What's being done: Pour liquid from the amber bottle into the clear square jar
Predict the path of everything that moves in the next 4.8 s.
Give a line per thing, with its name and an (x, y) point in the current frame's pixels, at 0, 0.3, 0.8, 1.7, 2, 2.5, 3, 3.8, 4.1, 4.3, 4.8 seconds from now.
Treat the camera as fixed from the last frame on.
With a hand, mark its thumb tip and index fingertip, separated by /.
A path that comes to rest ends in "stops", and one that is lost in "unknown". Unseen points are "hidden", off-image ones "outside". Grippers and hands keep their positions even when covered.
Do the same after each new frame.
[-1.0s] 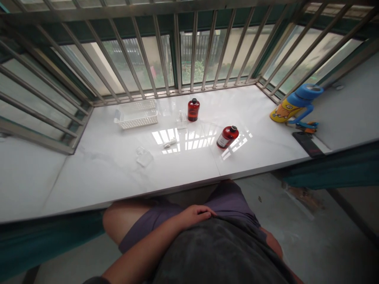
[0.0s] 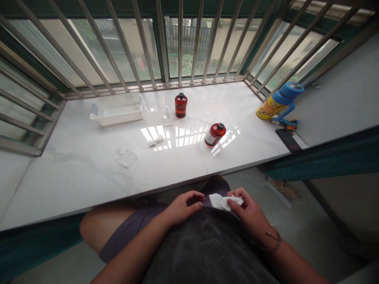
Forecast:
white tissue: (224, 203) (196, 200) (174, 190) (175, 198) (178, 198) (176, 208) (176, 198) (191, 158) (166, 167) (154, 178) (160, 184)
left hand: (203, 205)/(205, 198) (196, 201)/(192, 201) (166, 195)/(168, 195) (162, 192)/(170, 189) (165, 193)/(164, 194) (161, 195)/(162, 191) (158, 196)/(163, 198) (119, 186)/(119, 195) (119, 187)/(119, 197) (119, 187)/(120, 197) (118, 180)/(130, 184)
right hand: (229, 199)/(235, 200) (191, 194)/(198, 192) (176, 193)/(177, 196) (179, 198)/(173, 192) (183, 192)/(179, 187) (181, 207)/(187, 207) (182, 196)/(182, 186) (197, 169)/(191, 153) (170, 181)/(163, 166) (156, 193)/(150, 179) (164, 176)/(157, 181)

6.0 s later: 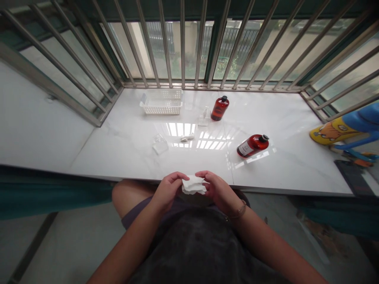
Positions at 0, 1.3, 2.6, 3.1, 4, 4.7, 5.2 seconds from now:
white tissue: (194, 185) (185, 190) (192, 168) (191, 196) (201, 150) (178, 157) (209, 145)
left hand: (188, 180)/(188, 181) (145, 198)/(148, 197) (148, 194)/(150, 195) (187, 190)/(186, 191) (159, 171)/(160, 175) (156, 168)/(155, 174) (155, 168)/(154, 175)
right hand: (201, 178)/(195, 177) (188, 192)/(181, 188) (191, 163)/(185, 166) (186, 191)/(193, 193) (203, 151)/(202, 147) (178, 166)/(171, 158) (209, 149)/(206, 143)

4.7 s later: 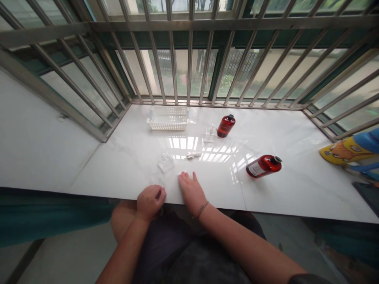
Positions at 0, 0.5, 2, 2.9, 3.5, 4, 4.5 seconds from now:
white tissue: (185, 176) (218, 164) (218, 184) (222, 160) (205, 169) (202, 184) (213, 187)
right hand: (185, 186)/(178, 177) (219, 169)/(215, 161) (222, 181)/(221, 180) (223, 164)/(219, 162) (209, 174)/(205, 171) (208, 188)/(202, 183) (219, 191)/(213, 185)

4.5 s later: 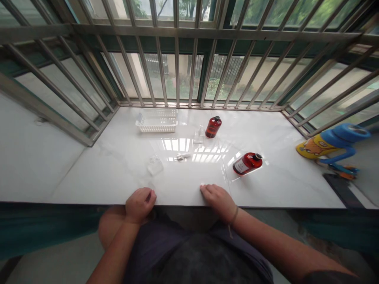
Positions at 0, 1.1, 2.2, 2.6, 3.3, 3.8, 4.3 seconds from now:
white tissue: (203, 186) (163, 180) (227, 185) (175, 192) (160, 188) (200, 167) (194, 153)
right hand: (208, 189)/(202, 184) (168, 182)/(167, 184) (230, 190)/(224, 185) (180, 197)/(177, 194) (165, 192)/(164, 193) (202, 168)/(200, 169) (192, 155)/(194, 155)

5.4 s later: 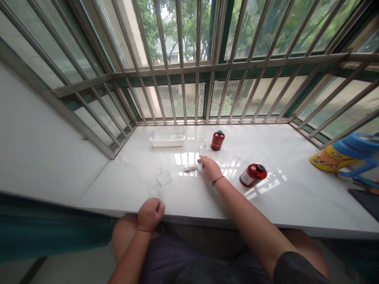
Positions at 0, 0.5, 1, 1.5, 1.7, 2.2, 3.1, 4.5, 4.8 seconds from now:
amber bottle with white label: (253, 175) (253, 175) (247, 176) (225, 184) (226, 184) (226, 186) (227, 185) (229, 186) (229, 187)
black bottle cap: (261, 168) (261, 168) (255, 169) (230, 179) (229, 180) stops
left hand: (160, 201)/(159, 209) (161, 201)/(160, 207) (162, 199)/(162, 205) (232, 198)/(222, 177) (235, 195)/(226, 177) stops
right hand: (204, 165)/(198, 163) (257, 178)/(256, 172) (249, 170)/(254, 170) (224, 185)/(231, 181) (227, 177)/(233, 179) (229, 182)/(233, 183) (231, 187)/(226, 182) (237, 186)/(230, 187) (234, 186)/(228, 188)

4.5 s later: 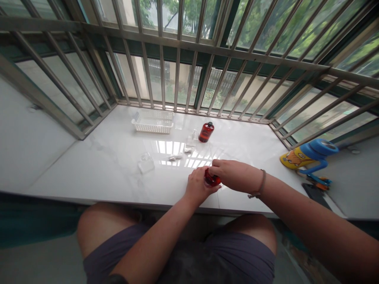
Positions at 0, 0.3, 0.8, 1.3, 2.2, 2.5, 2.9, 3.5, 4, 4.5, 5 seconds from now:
white tissue: (188, 150) (188, 150) (188, 150) (188, 150) (188, 150) (188, 150) (187, 150) (224, 165) (229, 185) (234, 167) (210, 173)
amber bottle with white label: (212, 177) (212, 178) (212, 178) (210, 179) (210, 179) (210, 179) (210, 179) (210, 179) (210, 179) (210, 177) (187, 175)
black bottle cap: (214, 173) (214, 172) (223, 164) (218, 155) (215, 151) stops
left hand: (219, 187)/(210, 170) (218, 187)/(210, 171) (220, 190)/(210, 168) (181, 190)/(178, 181) (151, 192)/(150, 192) (152, 188)/(148, 196) (153, 190)/(149, 198) (154, 190)/(149, 196) (156, 189)/(151, 195) (218, 192)/(210, 167) (199, 182)/(189, 167)
right hand: (221, 178)/(215, 178) (219, 177)/(213, 179) (222, 168)/(218, 167) (217, 153)/(219, 154) (232, 150)/(231, 151) (208, 152)/(208, 150) (190, 150)/(185, 151) (229, 168)/(222, 166) (233, 184)/(227, 182) (235, 170)/(232, 167) (215, 177)/(209, 171)

